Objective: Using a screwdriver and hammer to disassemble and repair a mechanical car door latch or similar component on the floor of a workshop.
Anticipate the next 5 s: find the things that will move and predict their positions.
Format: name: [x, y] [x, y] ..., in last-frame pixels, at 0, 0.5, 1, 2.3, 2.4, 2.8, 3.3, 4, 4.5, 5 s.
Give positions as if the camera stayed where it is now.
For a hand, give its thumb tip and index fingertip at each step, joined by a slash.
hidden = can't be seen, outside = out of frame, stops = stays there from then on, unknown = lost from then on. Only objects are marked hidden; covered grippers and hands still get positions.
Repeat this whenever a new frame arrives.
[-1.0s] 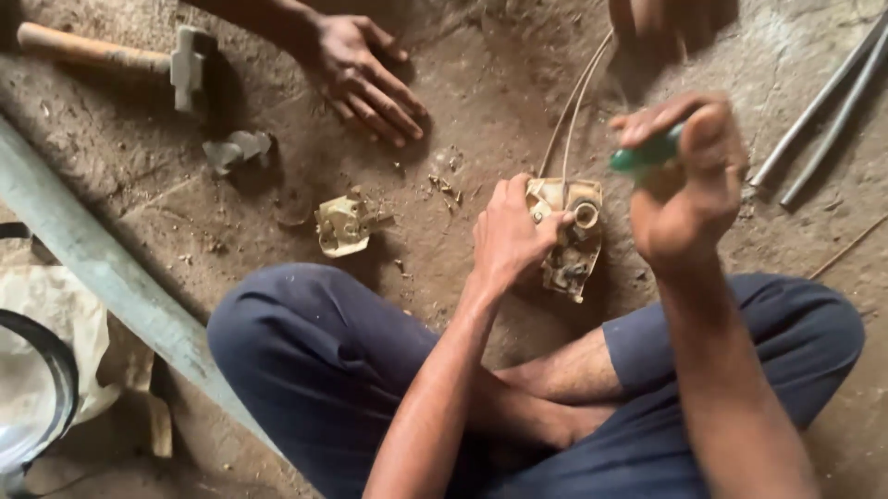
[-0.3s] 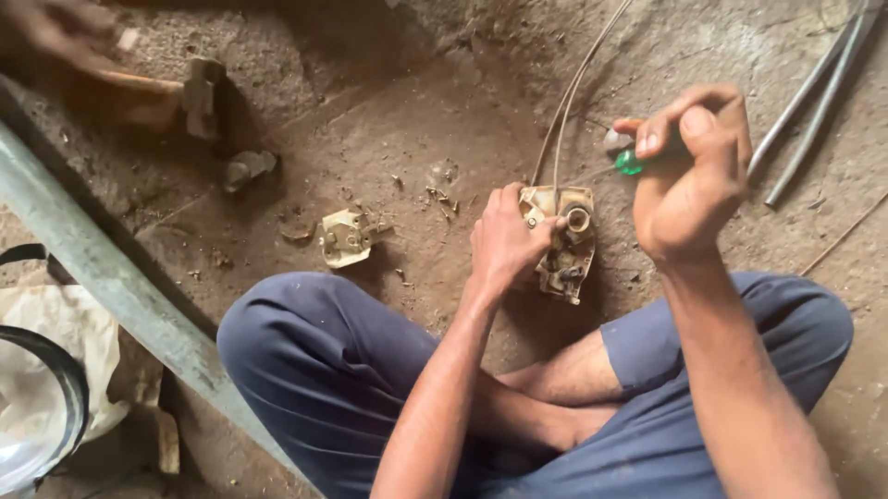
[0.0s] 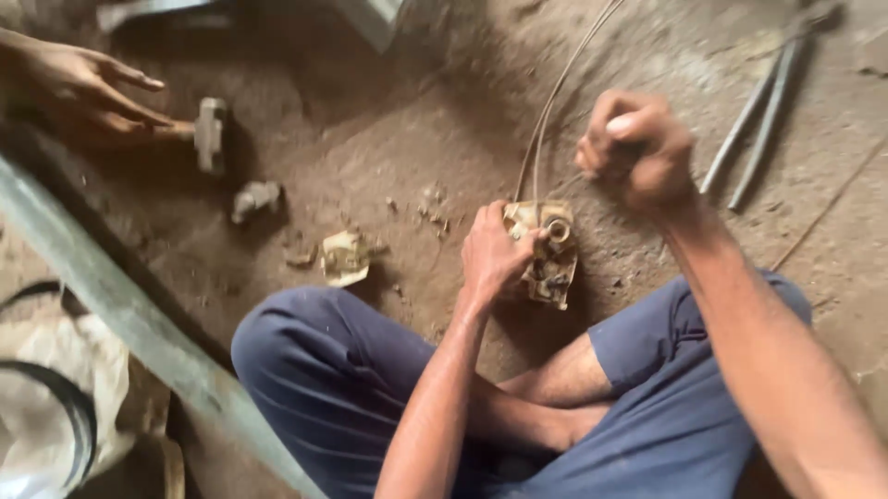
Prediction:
green-handled screwdriver: [583, 173] [591, 187] [572, 184] [550, 195] [572, 184] hidden hidden [528, 206] [534, 194] [540, 182]
right hand: [628, 117]/[625, 157] [602, 188]/[614, 186] [609, 198]/[633, 194] [565, 190]/[588, 169] [628, 187]/[638, 191] [594, 192]/[595, 199] [592, 162]/[618, 174] [554, 196]/[564, 180] [584, 152]/[600, 158] [560, 181]/[565, 159]

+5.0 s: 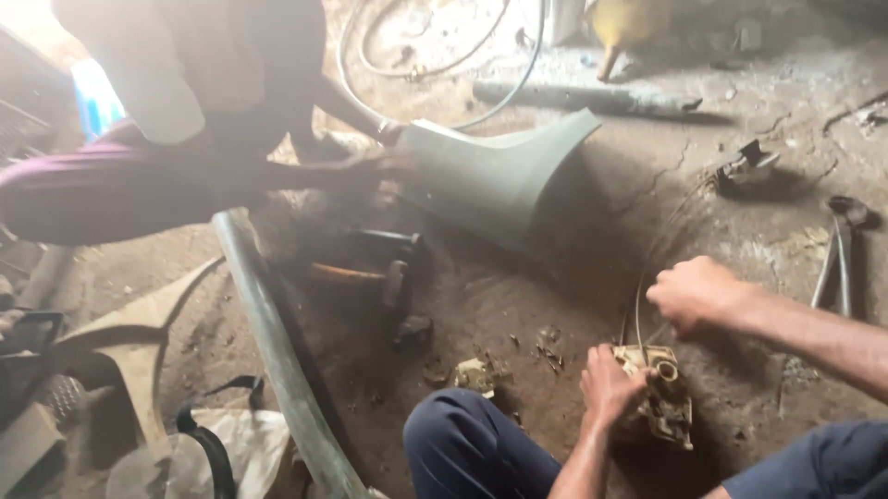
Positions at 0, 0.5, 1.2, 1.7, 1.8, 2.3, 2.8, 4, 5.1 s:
green-handled screwdriver: [660, 330] [664, 333] [640, 333] [648, 335] [655, 330] [658, 329] [661, 327] [664, 338] [640, 336]
right hand: [680, 329]/[681, 312] [677, 327]/[685, 317] [663, 332]/[661, 319] [669, 320]/[666, 313] [677, 313]/[673, 306] [667, 317]/[665, 303] [675, 319]/[693, 319] [691, 318]/[712, 333] [649, 332]/[653, 312]

